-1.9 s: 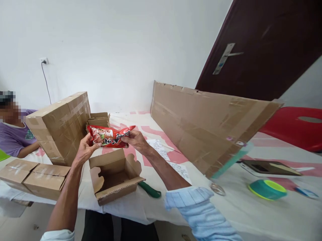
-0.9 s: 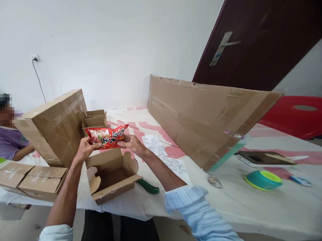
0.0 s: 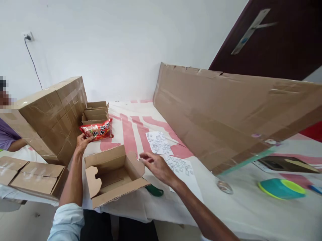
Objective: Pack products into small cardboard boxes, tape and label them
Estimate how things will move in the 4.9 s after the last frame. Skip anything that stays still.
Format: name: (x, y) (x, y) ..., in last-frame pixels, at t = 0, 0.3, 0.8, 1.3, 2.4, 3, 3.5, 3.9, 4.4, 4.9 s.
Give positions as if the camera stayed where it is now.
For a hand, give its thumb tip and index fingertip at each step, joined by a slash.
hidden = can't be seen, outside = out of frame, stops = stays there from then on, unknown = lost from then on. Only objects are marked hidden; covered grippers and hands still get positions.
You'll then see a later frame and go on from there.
open empty cardboard box: (115, 177) (115, 177) (115, 177) (115, 177) (99, 139) (96, 130) (97, 129) stops
green utility knife: (154, 191) (154, 186) (152, 187) (152, 187) (145, 182) (146, 179) (147, 179) (147, 180) (147, 180) (146, 185)
small taped cardboard box: (40, 179) (40, 179) (40, 179) (40, 179) (40, 179) (40, 179) (40, 179) (40, 179) (48, 174) (88, 176)
left hand: (95, 136)/(90, 135) (95, 135)/(92, 137) (98, 143)/(97, 139) (104, 138)/(103, 131) (94, 151)/(85, 138) (105, 145)/(102, 143) unknown
right hand: (140, 158)/(139, 158) (148, 185)/(148, 182) (150, 188)/(148, 184) (149, 187)/(148, 184) (147, 185)/(148, 184) (149, 184)/(148, 183) (149, 184)/(148, 182) (149, 185)/(148, 182) (149, 184)/(148, 181) (150, 188)/(149, 183)

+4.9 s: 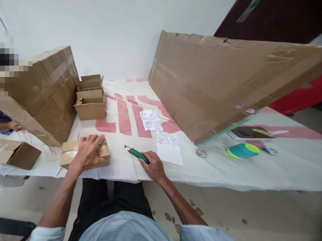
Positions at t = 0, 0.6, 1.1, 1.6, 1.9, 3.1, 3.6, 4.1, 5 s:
green utility knife: (137, 155) (141, 159) (145, 160) stops
small taped cardboard box: (85, 153) (104, 154) (112, 153) (103, 156) (104, 155) (104, 159) (104, 159) (105, 159) (105, 151)
small white sticker label: hidden hidden hidden hidden (105, 159) (102, 160) (102, 161) (101, 161) (133, 131)
left hand: (104, 159)/(105, 138) (86, 172)/(82, 145) (101, 174)/(90, 147) (101, 173)/(91, 150) (104, 171)/(95, 150) (108, 171)/(95, 145) (108, 172)/(95, 146) (107, 172)/(95, 146) (99, 167)/(88, 146)
right hand: (140, 158)/(139, 154) (138, 161)/(137, 153) (138, 153)/(137, 146) unknown

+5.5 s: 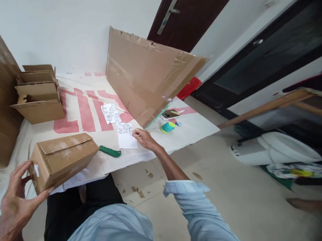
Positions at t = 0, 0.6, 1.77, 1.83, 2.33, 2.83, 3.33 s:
small taped cardboard box: (63, 161) (64, 161) (66, 162) (65, 162) (61, 164) (47, 171) (47, 171)
small white sticker label: (133, 135) hidden hidden hidden hidden (115, 151) (106, 172)
left hand: (49, 184)/(31, 162) (49, 185)/(31, 161) (51, 186)/(33, 164) (51, 186)/(32, 164) (45, 187)/(29, 167) (72, 194)/(69, 180) (105, 175)/(107, 176)
right hand: (133, 134)/(135, 137) (123, 135)/(122, 137) (127, 130)/(126, 134) (128, 129)/(127, 134) (132, 126)/(132, 134) (132, 139)/(130, 153) (128, 163)/(126, 178)

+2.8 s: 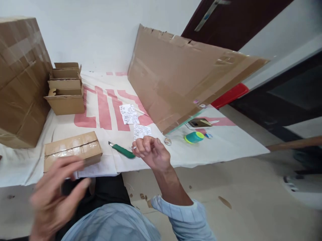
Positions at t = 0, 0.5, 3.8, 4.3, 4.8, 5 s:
small taped cardboard box: (72, 151) (72, 151) hidden hidden (83, 152) (86, 151)
small white sticker label: (134, 148) (124, 166) hidden hidden hidden hidden
left hand: (92, 177)/(91, 165) (123, 168)/(126, 169) unknown
right hand: (156, 138)/(150, 152) (153, 159)/(145, 175) (143, 134)/(140, 135) (140, 140)/(138, 136) (144, 146)/(140, 144) (140, 144)/(138, 143)

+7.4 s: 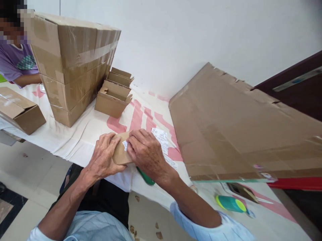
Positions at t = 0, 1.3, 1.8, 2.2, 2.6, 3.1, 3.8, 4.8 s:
small taped cardboard box: (125, 149) (126, 149) (126, 149) (124, 149) (117, 150) (108, 151) (108, 149) hidden
left hand: (123, 166)/(124, 139) (122, 166)/(124, 140) (123, 166)/(124, 140) (114, 165)/(118, 139) (96, 164)/(102, 141) (90, 161)/(85, 138) (89, 159)/(84, 140) unknown
right hand: (132, 141)/(128, 147) (132, 141)/(127, 145) (132, 142)/(129, 149) (150, 139)/(144, 139) (140, 151)/(137, 150) (136, 156)/(133, 154) (134, 161)/(131, 156) (132, 165)/(130, 157)

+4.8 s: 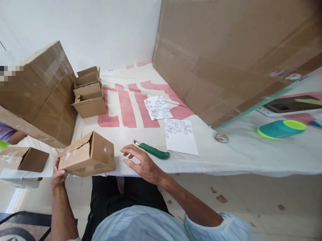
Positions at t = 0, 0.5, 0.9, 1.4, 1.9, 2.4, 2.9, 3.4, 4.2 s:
green utility knife: (152, 150) (152, 150) (143, 149) (141, 144) (93, 159) (89, 158) (108, 149) (150, 143) (130, 151)
small taped cardboard box: hidden (87, 155) (103, 156) (104, 159) (102, 163) (100, 163) (104, 158) (103, 153) (101, 147)
right hand: (126, 160)/(120, 154) (114, 162)/(104, 152) (147, 154)/(144, 149) (143, 148)/(139, 145) (100, 157)/(98, 158) (94, 156)/(98, 154) (112, 148)/(119, 149) (151, 145)/(148, 140) (120, 150)/(118, 148)

